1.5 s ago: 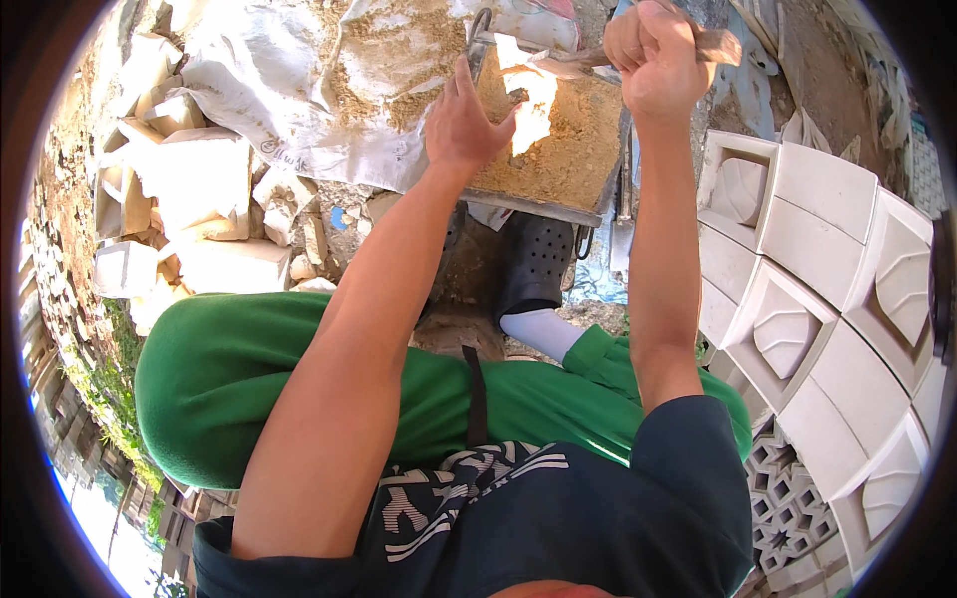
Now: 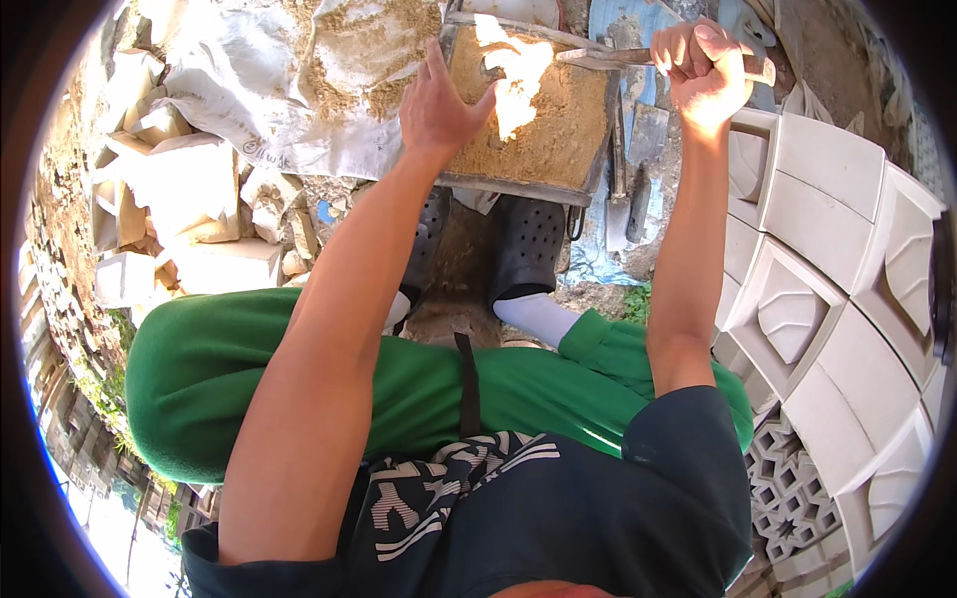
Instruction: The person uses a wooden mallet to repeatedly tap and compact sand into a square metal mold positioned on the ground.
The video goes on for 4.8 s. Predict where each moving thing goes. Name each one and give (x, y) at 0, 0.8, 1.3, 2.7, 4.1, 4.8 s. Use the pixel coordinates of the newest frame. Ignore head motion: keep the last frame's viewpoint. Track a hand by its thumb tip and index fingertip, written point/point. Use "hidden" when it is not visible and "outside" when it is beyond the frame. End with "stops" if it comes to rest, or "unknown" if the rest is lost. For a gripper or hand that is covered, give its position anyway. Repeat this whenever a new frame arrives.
long-handled tamping mallet with flat head: (658, 58) (617, 37) (595, 20) (619, 70) (642, 100) (614, 81)
left hand: (493, 90)/(424, 42) (496, 91)/(427, 44) (498, 91)/(429, 43) (488, 83)/(428, 43) (531, 133)/(490, 70) (573, 179)/(552, 116)
right hand: (718, 38)/(719, 75) outside/(640, 33) outside/(621, 6) (653, 11)/(657, 58) (661, 42)/(640, 70) (624, 10)/(625, 54)

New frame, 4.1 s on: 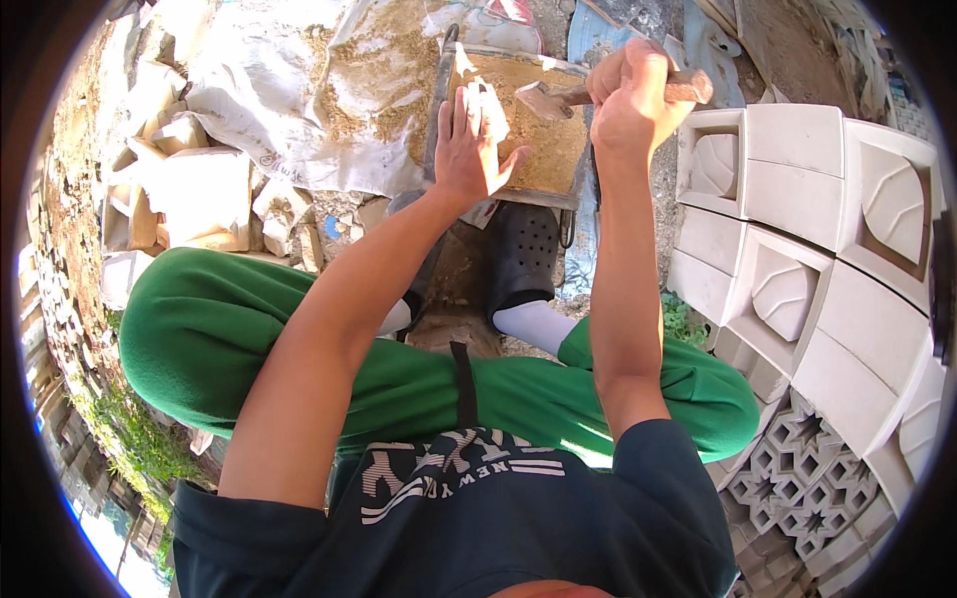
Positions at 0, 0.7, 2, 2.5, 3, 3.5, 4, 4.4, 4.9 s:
long-handled tamping mallet with flat head: (610, 93) (588, 85) (666, 119) (657, 120) (656, 118) (623, 108) (604, 94) (610, 105) (610, 105)
left hand: (526, 150)/(489, 95) (565, 191)/(543, 134) (548, 199)/(544, 140) (533, 188)/(542, 136) (548, 168)/(544, 121) (520, 144)/(495, 84) (524, 140)/(488, 78) (511, 154)/(474, 85) (509, 153)/(479, 87)
right hand: (619, 44)/(605, 68) (590, 26)/(595, 61) (715, 88)/(707, 139) (698, 82)/(689, 128) (704, 81)/(696, 129) (630, 60)/(630, 102) (625, 53)/(622, 88) (598, 52)/(599, 93) (600, 58)/(605, 103)

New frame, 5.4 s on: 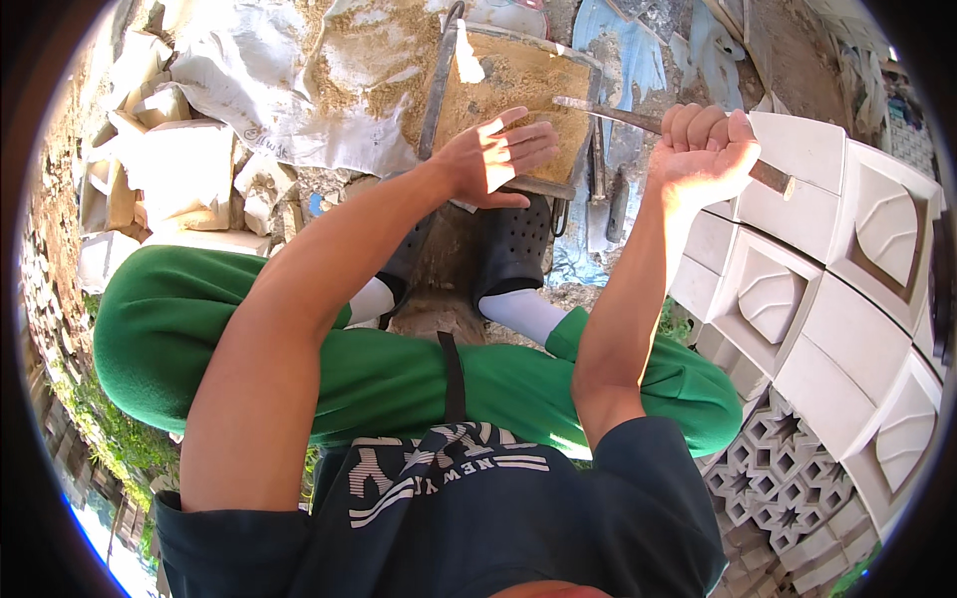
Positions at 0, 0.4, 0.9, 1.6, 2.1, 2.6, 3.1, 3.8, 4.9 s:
long-handled tamping mallet with flat head: (673, 132) (653, 118) (601, 87) (671, 88) (601, 90) (617, 102) (598, 89) (615, 78) (609, 84)
left hand: (527, 194)/(551, 139) (510, 145)/(485, 81) (511, 142)/(476, 76) (536, 135)/(505, 70) (521, 128)/(483, 61) (525, 129)/(483, 60) (522, 129)/(482, 60) (526, 131)/(474, 60) (524, 128)/(472, 60)
right hand: (737, 115)/(714, 159) (686, 77)/(674, 131) (606, 44)/(615, 94) (715, 41)/(712, 99) (610, 38)/(611, 85) (645, 59)/(641, 109) (623, 48)/(627, 97) (621, 29)/(620, 73) (625, 36)/(625, 85)

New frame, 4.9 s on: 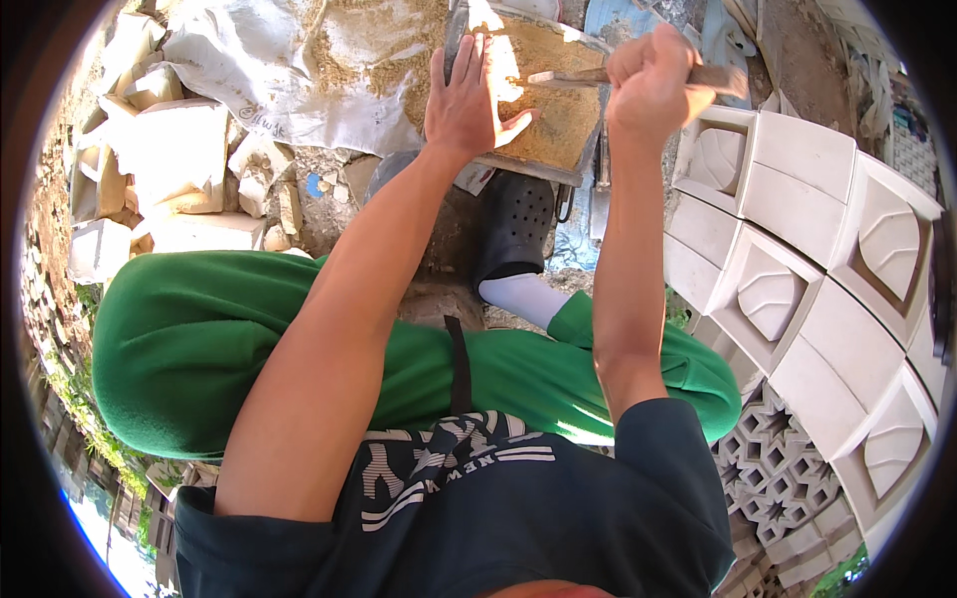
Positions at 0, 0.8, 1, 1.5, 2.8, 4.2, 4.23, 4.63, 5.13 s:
long-handled tamping mallet with flat head: (632, 76) (677, 102) (673, 103) (617, 87) (630, 89) (576, 58) (576, 52) (584, 39) (567, 45)
left hand: (534, 112)/(485, 41) (549, 100)/(501, 13) (538, 106)/(495, 21) (530, 113)/(490, 25) (501, 112)/(452, 48) (507, 104)/(456, 49) (508, 105)/(458, 50) (506, 99)/(447, 48) (510, 103)/(445, 51)
right hand: (654, 30)/(649, 79) (732, 81)/(713, 126) (693, 69)/(678, 113) (636, 28)/(625, 63) (642, 36)/(628, 74) (574, 3)/(587, 52) (572, 4)/(587, 52) outside/(606, 43) outside/(591, 42)

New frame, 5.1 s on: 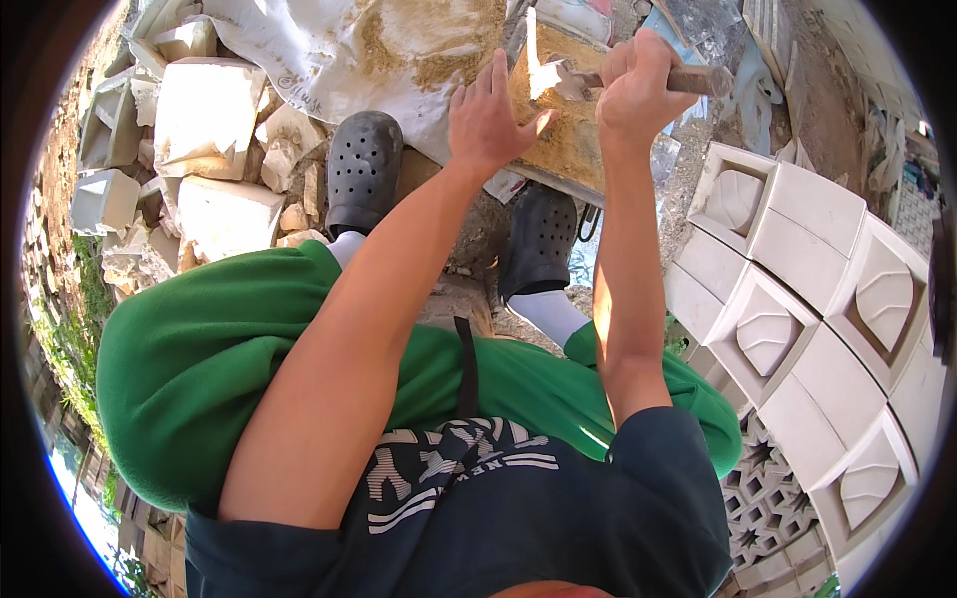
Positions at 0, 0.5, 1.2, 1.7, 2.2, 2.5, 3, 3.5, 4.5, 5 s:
long-handled tamping mallet with flat head: (636, 79) (651, 71) (623, 43) (630, 41) (640, 34) (630, 32) (650, 25) (623, 17) (629, 122) (638, 102)
left hand: (552, 117)/(497, 54) (532, 111)/(493, 56) (532, 106)/(495, 55) (514, 101)/(491, 62) (516, 100)/(494, 63) (513, 101)/(490, 64) (514, 98)/(491, 59) (499, 92)/(490, 59) (468, 62)/(490, 60) (454, 73)/(454, 64)
right hand: (655, 28)/(658, 82) (689, 22)/(670, 57) outside/(638, 40) outside/(646, 45) outside/(655, 14) outside/(636, 20) outside/(647, 13) outside/(598, 25) (603, 77)/(586, 110) (629, 46)/(616, 95)

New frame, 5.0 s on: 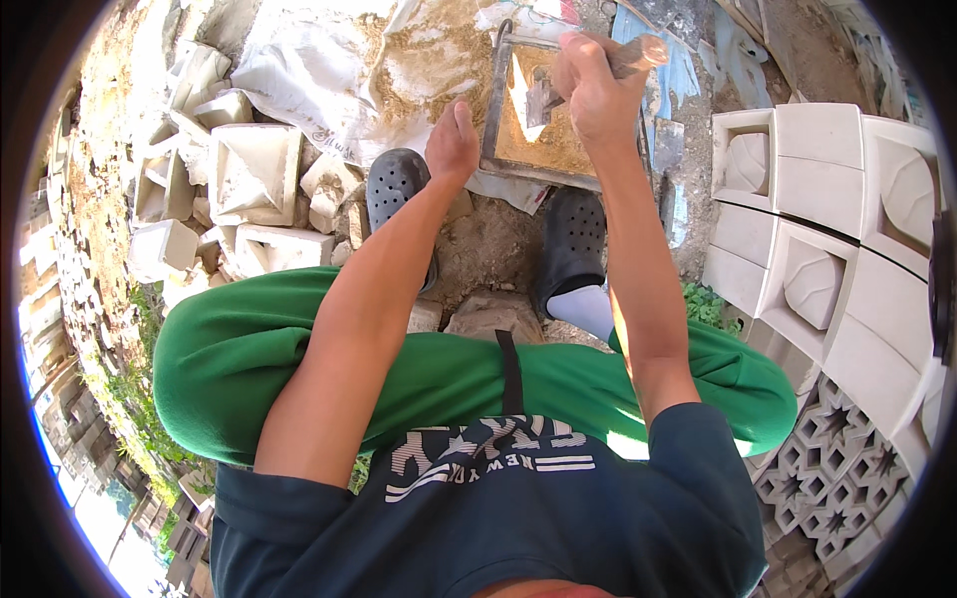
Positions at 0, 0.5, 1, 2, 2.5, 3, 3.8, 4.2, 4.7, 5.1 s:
long-handled tamping mallet with flat head: (592, 75) (576, 119) (722, 100) (720, 135) (713, 130) (706, 121) (733, 126) (724, 101) (713, 74) (722, 82)
left hand: (460, 107)/(460, 102) (529, 161)/(500, 100) (581, 188)/(581, 131) (599, 146)/(623, 93) (598, 151)/(608, 80) (615, 151)/(624, 84) (611, 141)/(608, 82) (609, 145)/(604, 86) (603, 140)/(596, 77) (608, 140)/(605, 73)
right hand: (568, 33)/(571, 74) (538, 96)/(543, 119) (780, 58)/(762, 97) (744, 110)/(720, 144) (713, 94)/(712, 137) (717, 92)/(713, 129) (755, 103)/(744, 142) (733, 73)/(727, 107) (707, 38)/(700, 72) (714, 52)/(705, 82)

